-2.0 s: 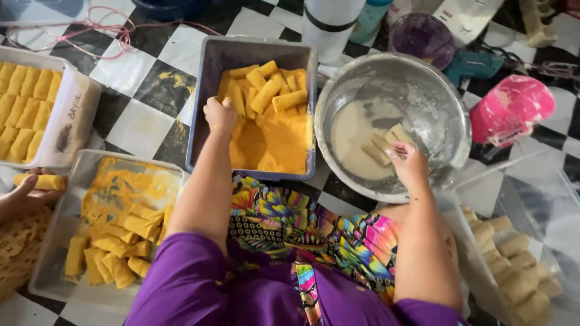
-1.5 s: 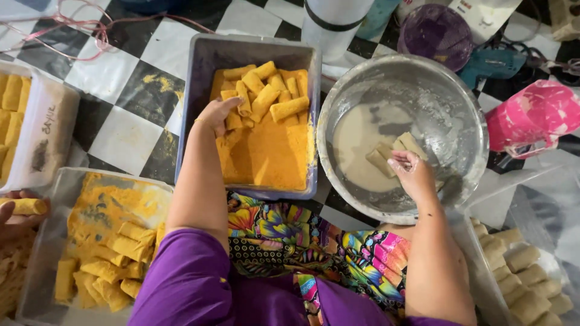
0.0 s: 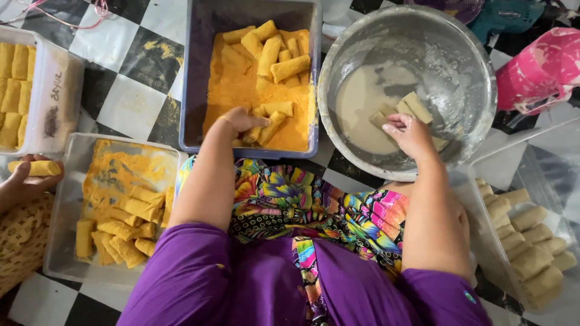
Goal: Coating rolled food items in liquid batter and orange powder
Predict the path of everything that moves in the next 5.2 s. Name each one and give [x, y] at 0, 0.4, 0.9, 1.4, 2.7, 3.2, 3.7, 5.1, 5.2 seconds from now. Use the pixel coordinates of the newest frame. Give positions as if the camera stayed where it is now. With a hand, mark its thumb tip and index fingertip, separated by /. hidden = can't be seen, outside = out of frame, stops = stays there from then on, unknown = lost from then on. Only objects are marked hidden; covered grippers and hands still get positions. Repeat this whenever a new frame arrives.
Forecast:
bunch of orange coated rolls: [265, 123] [270, 120] [273, 127] [276, 129] [101, 159] hidden hidden hidden hidden
bunch of orange coated rolls: [265, 50] [265, 50] [265, 50] [265, 50] [265, 50] [265, 50] [262, 39] [247, 45] [250, 46]
left hand: [268, 122]/[256, 115] [267, 100]/[267, 94] [277, 122]/[268, 113] [280, 133]/[277, 115] [93, 155]/[103, 146] [221, 88]/[214, 71] [295, 47]/[284, 44] [230, 35]/[229, 40] [262, 43]/[224, 41]
right hand: [386, 129]/[390, 119] [386, 130]/[389, 119] [385, 132]/[387, 121] [383, 133]/[385, 123] [384, 124]/[383, 117] [384, 137]/[383, 127] [377, 140]/[378, 128] stops

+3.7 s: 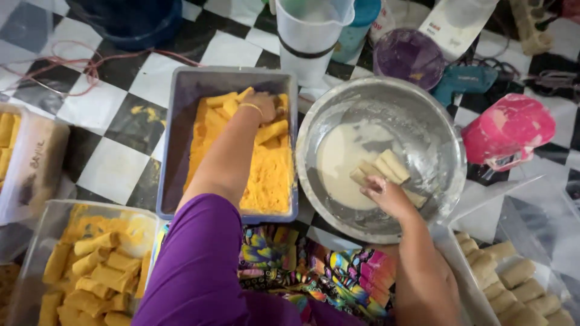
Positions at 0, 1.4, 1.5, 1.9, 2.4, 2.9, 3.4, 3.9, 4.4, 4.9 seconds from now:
bunch of orange coated rolls: [254, 102] [240, 107] [243, 108] [253, 98] [222, 111] [79, 202] hidden hidden hidden hidden
bunch of orange coated rolls: hidden hidden hidden hidden [227, 156] [227, 156] [227, 156] [244, 140] [239, 140] [129, 177]
left hand: [284, 109]/[275, 106] [224, 100]/[224, 103] [253, 106]/[219, 105] [266, 106]/[235, 92] [236, 120]/[213, 105] [105, 201]/[72, 199] [213, 160]/[207, 152] [248, 154]/[242, 138] [246, 146]/[242, 126] [110, 172]/[108, 175]

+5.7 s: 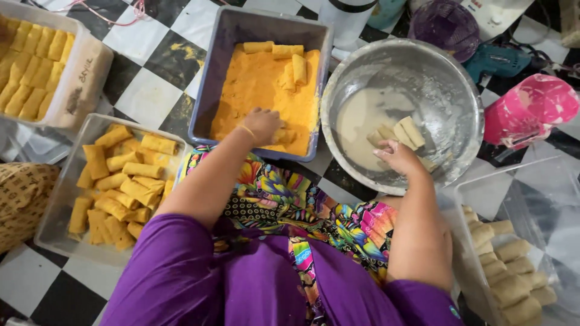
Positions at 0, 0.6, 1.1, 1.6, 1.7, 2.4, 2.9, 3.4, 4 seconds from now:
bunch of orange coated rolls: [276, 135] [258, 129] [247, 96] [185, 80] [157, 104] hidden hidden hidden hidden
bunch of orange coated rolls: [287, 62] [287, 62] [287, 62] [287, 62] [287, 62] [287, 62] [287, 58] [307, 57] [285, 115]
left hand: [274, 139]/[274, 127] [249, 144]/[262, 118] [254, 106]/[250, 89] [172, 78]/[186, 73] [143, 99]/[154, 95] [256, 76]/[251, 61] [266, 61]/[260, 53] [315, 62]/[296, 50] [289, 107]/[273, 110]

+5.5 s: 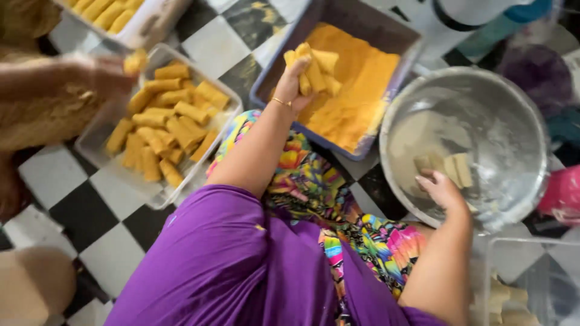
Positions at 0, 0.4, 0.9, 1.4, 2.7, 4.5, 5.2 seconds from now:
bunch of orange coated rolls: [313, 69] [164, 98] hidden hidden hidden hidden hidden
rolled food piece: [423, 165] [418, 159] [413, 152] [398, 145] [355, 92] [375, 18] [375, 18]
rolled food piece: [437, 164] [437, 164] [437, 164] [437, 164] [437, 164] [340, 102] [349, 80]
rolled food piece: [451, 171] [451, 171] [451, 171] [451, 171] [451, 171] [451, 171] [422, 157]
left hand: [305, 62]/[310, 58] [155, 81]/[156, 87] [287, 32]/[287, 21] [342, 49]/[342, 41] [360, 82]/[345, 103] [334, 106]/[330, 113] [354, 84]/[357, 87]
right hand: [419, 181]/[422, 175] [427, 183]/[431, 178] [409, 166]/[418, 159] [390, 161]/[396, 152] [364, 96]/[366, 94] [398, 105]/[398, 100] [413, 159]/[422, 157]

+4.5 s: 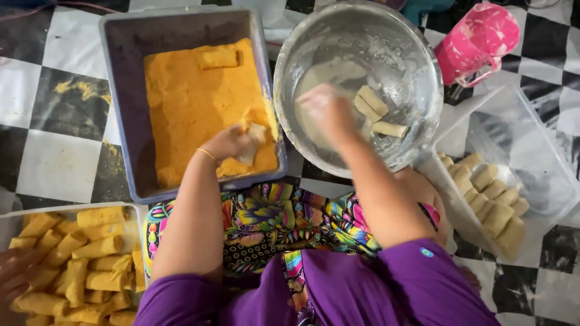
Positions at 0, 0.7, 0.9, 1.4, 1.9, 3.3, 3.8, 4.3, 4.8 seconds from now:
rolled food piece: [252, 142] [251, 140] [261, 139] [236, 72] stops
rolled food piece: [365, 108] [352, 121] [346, 124] [335, 122] [263, 150] hidden [234, 85] [234, 85] hidden
rolled food piece: hidden [337, 133] [337, 133] [337, 133] [337, 133] [270, 151] [247, 131] [253, 127] [258, 71]
rolled food piece: [373, 100] [373, 100] [373, 100] [373, 100] [373, 100] [373, 100] [371, 102] [350, 114] [277, 140]
left hand: [247, 140]/[247, 144] [253, 120]/[256, 115] [255, 161]/[257, 139] [255, 126]/[240, 112] [250, 121]/[250, 144] [250, 121]/[246, 142] [238, 115]/[226, 113] [257, 144]/[248, 134] [241, 140]/[248, 133]
right hand: [306, 109]/[302, 104] [347, 130]/[352, 121] [342, 129]/[342, 123] [336, 114]/[331, 111] [278, 138]/[273, 134] [279, 143]/[272, 138] [374, 118]/[380, 110] [347, 114]/[350, 104] [286, 141]/[276, 130]

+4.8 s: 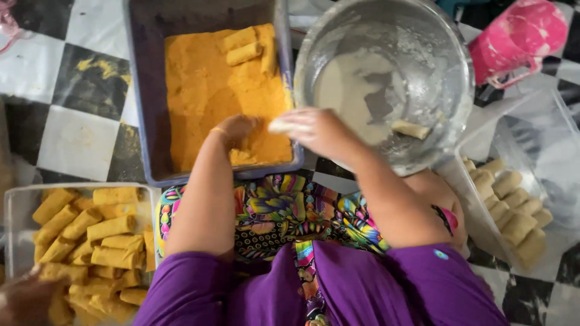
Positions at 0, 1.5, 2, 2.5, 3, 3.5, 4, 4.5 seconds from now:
rolled food piece: [283, 127] [210, 74] [202, 66] stops
rolled food piece: [411, 129] [338, 121] [341, 93] [287, 134] [256, 123] [275, 126] [220, 66] [220, 66]
left hand: [248, 126]/[255, 119] [240, 94]/[217, 87] [262, 143]/[250, 137] [275, 133]/[276, 116] [233, 97]/[231, 102] [266, 142]/[261, 128] [211, 90]/[213, 95] [243, 108]/[233, 103]
right hand: [293, 128]/[283, 116] [342, 123]/[339, 116] [334, 105]/[347, 68] [352, 91]/[349, 88] [462, 165]/[469, 170] [466, 160]/[468, 151] [455, 149]/[465, 147] [470, 140]/[471, 144]

